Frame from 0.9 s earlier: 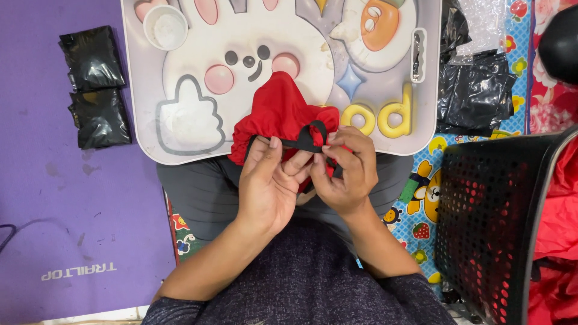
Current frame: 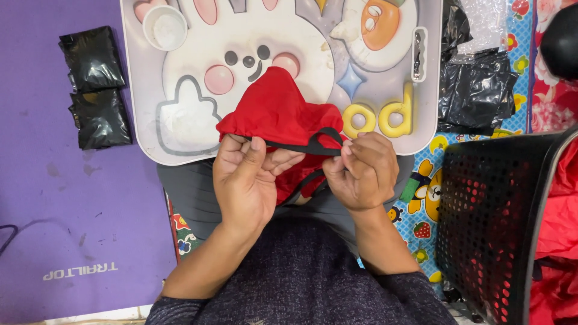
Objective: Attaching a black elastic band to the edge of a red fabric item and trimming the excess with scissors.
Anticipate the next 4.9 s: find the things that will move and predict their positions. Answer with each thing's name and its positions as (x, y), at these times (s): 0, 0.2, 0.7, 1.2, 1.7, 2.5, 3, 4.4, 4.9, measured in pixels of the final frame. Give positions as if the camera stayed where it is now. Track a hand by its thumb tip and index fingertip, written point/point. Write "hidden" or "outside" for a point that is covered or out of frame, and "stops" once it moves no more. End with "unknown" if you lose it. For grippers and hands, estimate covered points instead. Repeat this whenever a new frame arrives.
left hand: (255, 142)/(257, 133) (260, 143)/(259, 136) (285, 142)/(259, 121) (307, 145)/(264, 113) (300, 143)/(272, 128) (307, 143)/(283, 128) (292, 133)/(277, 127) (293, 138)/(279, 137) (291, 133)/(282, 132)
right hand: (343, 146)/(344, 145) (339, 146)/(338, 147) (315, 145)/(330, 132) (290, 166)/(297, 180) (328, 142)/(333, 139) (323, 142)/(317, 145) (317, 144)/(317, 141) (317, 139)/(315, 142) (321, 141)/(316, 140)

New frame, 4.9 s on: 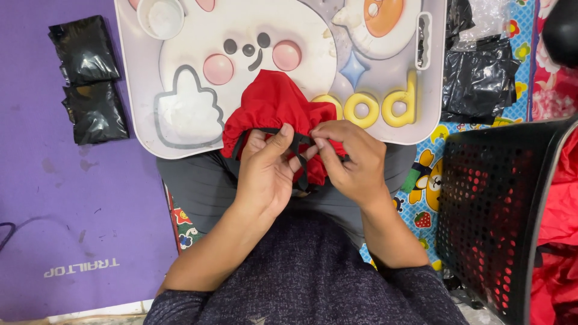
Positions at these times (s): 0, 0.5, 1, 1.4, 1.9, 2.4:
left hand: (288, 125)/(279, 125) (295, 130)/(277, 126) (288, 133)/(273, 123) (282, 130)/(269, 118) (288, 134)/(271, 125) (285, 136)/(271, 129)
right hand: (319, 133)/(315, 132) (315, 134)/(314, 137) (312, 145)/(318, 133) (317, 147)/(315, 144) (316, 138)/(317, 132) (327, 131)/(326, 135)

